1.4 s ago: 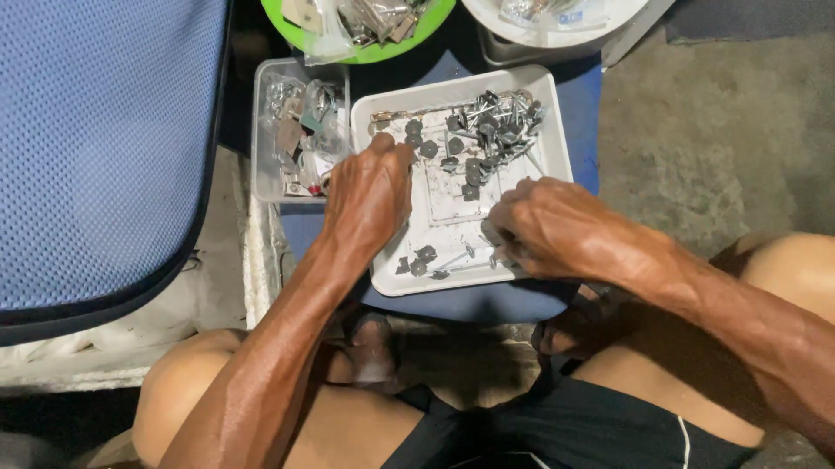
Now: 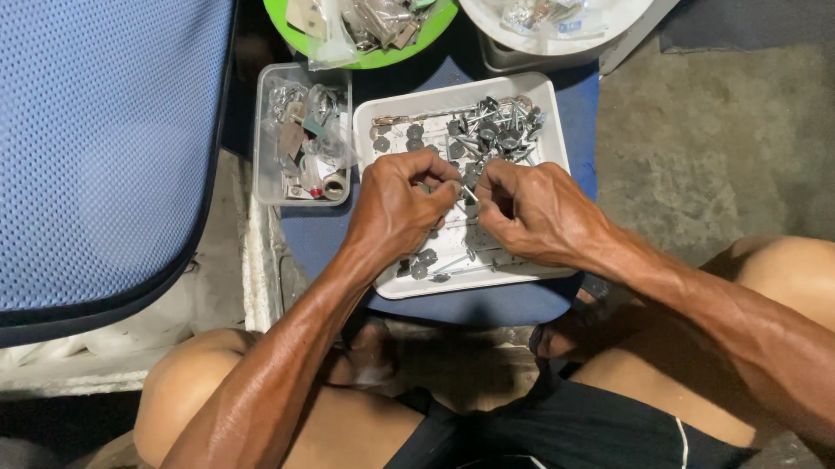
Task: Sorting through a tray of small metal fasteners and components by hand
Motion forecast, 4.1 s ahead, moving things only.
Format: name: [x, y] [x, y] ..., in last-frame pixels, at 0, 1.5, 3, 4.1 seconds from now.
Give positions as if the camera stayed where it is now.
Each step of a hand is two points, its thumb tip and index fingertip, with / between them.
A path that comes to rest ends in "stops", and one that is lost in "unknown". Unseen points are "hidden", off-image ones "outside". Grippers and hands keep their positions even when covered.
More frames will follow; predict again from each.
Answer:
left hand: [447, 191]/[456, 183] [423, 170]/[429, 154] [456, 160]/[467, 149] [430, 163]/[441, 156]
right hand: [482, 203]/[490, 206] [487, 263]/[457, 251] [507, 160]/[508, 154] [499, 204]/[496, 198]

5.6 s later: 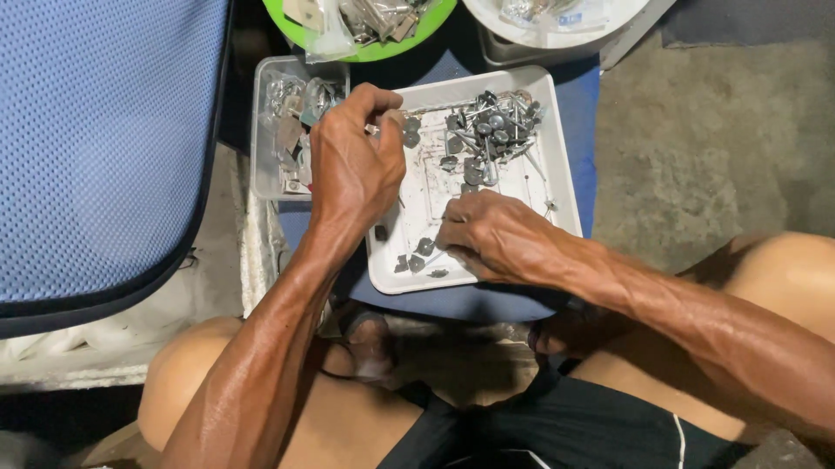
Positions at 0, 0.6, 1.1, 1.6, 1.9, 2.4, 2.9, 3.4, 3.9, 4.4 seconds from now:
pile of roofing nails: [496, 126] [483, 127] [434, 232] [460, 234] [458, 261] [434, 247] stops
silver roofing nail: hidden hidden hidden hidden hidden hidden hidden [529, 135] [503, 137] [469, 151]
left hand: [391, 116]/[400, 104] [436, 155]/[452, 129] [443, 151]/[468, 140] [498, 178]/[529, 141] [475, 206]/[491, 204] [444, 184]/[450, 183] [412, 144]/[416, 134] [448, 131]/[451, 127] [448, 138]/[458, 126] [444, 154]/[454, 143]
right hand: [454, 251]/[452, 250] [501, 167]/[500, 114] [481, 239]/[465, 234] [572, 174]/[569, 163] [557, 190]/[552, 174] [554, 208]/[551, 209] [552, 221]/[537, 212] [548, 153]/[558, 142] [515, 155]/[520, 152] [496, 160]/[493, 168]

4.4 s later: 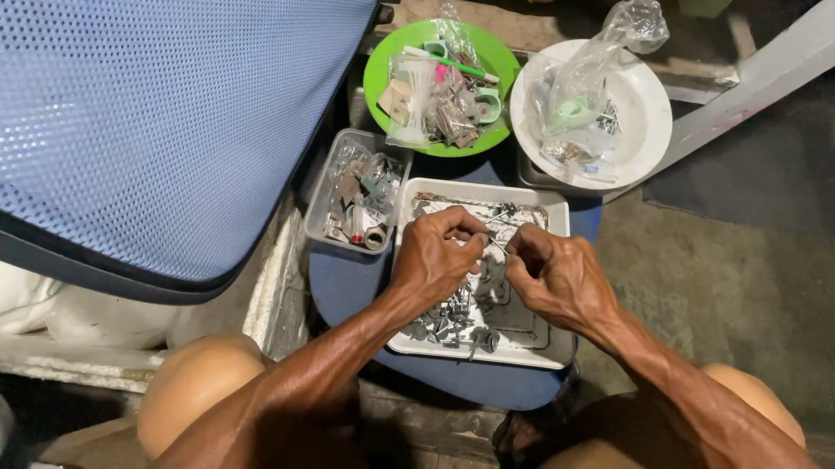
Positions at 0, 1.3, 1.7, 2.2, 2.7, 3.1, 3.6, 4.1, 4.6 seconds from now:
silver roofing nail: hidden hidden [545, 235] [503, 241] [514, 236] [508, 265] [515, 239] [533, 261] hidden
left hand: [478, 241]/[487, 234] [483, 239]/[496, 232] [460, 214]/[467, 211] [484, 246]/[487, 247] [493, 246]/[502, 252] [484, 263]/[482, 276] [522, 252]/[513, 239] [477, 254]/[464, 250] [464, 286]/[469, 285]
right hand: [516, 256]/[513, 262] [520, 266]/[533, 261] [561, 245]/[558, 240] [526, 261]/[522, 250] [532, 240]/[531, 224] [520, 273]/[520, 265] [512, 242]/[513, 242] [557, 260]/[549, 258] [484, 320]/[488, 302]

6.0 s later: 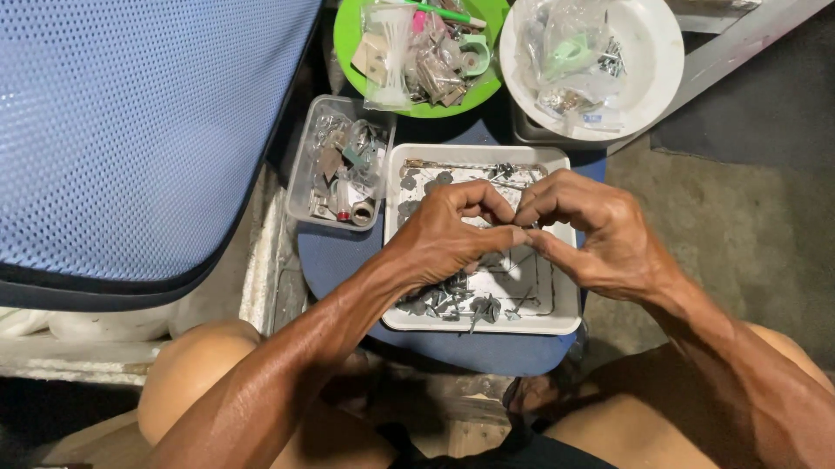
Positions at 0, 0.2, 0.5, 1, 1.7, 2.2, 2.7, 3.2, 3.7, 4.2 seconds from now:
silver roofing nail: [518, 227] [525, 233] [529, 234] [545, 202] hidden hidden hidden hidden hidden hidden
silver roofing nail: hidden hidden hidden hidden hidden [489, 237] [517, 232] [535, 231] [522, 198] hidden
dark rubber washer: hidden hidden hidden hidden hidden [508, 237] [509, 228] [474, 216] [459, 208] [463, 211]
left hand: [521, 234]/[511, 220] [526, 242]/[513, 227] [501, 248]/[486, 236] [472, 320]/[461, 310] [461, 275]/[455, 285] [512, 250]/[504, 232] [519, 240]/[502, 226] [479, 231]/[466, 216] [465, 211]/[463, 196] [470, 218]/[461, 211]
right hand: [524, 227]/[521, 222] [528, 234]/[529, 229] [552, 238]/[557, 229] [549, 262]/[546, 241] [498, 282]/[490, 270] [512, 249]/[516, 232] [534, 237]/[532, 226] [552, 239]/[556, 233] [537, 208]/[539, 195] [516, 196]/[515, 174]

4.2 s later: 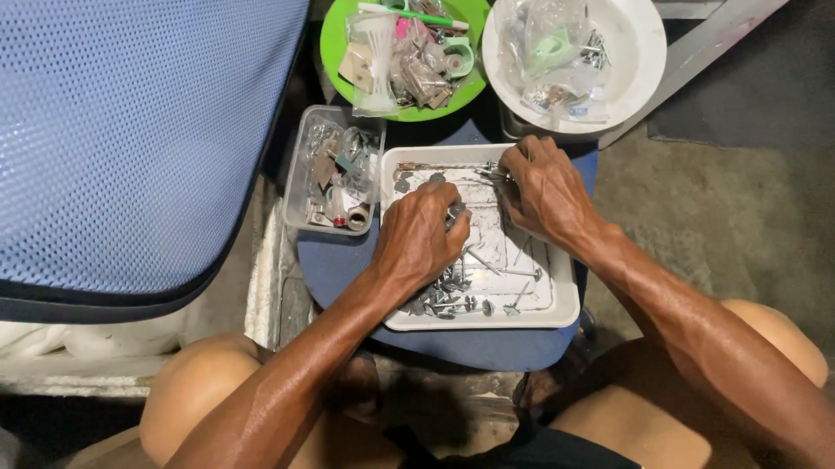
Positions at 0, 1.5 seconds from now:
left hand: [463, 216]/[454, 210] [494, 203]/[497, 197]
right hand: [511, 193]/[507, 170] [518, 191]/[520, 193]

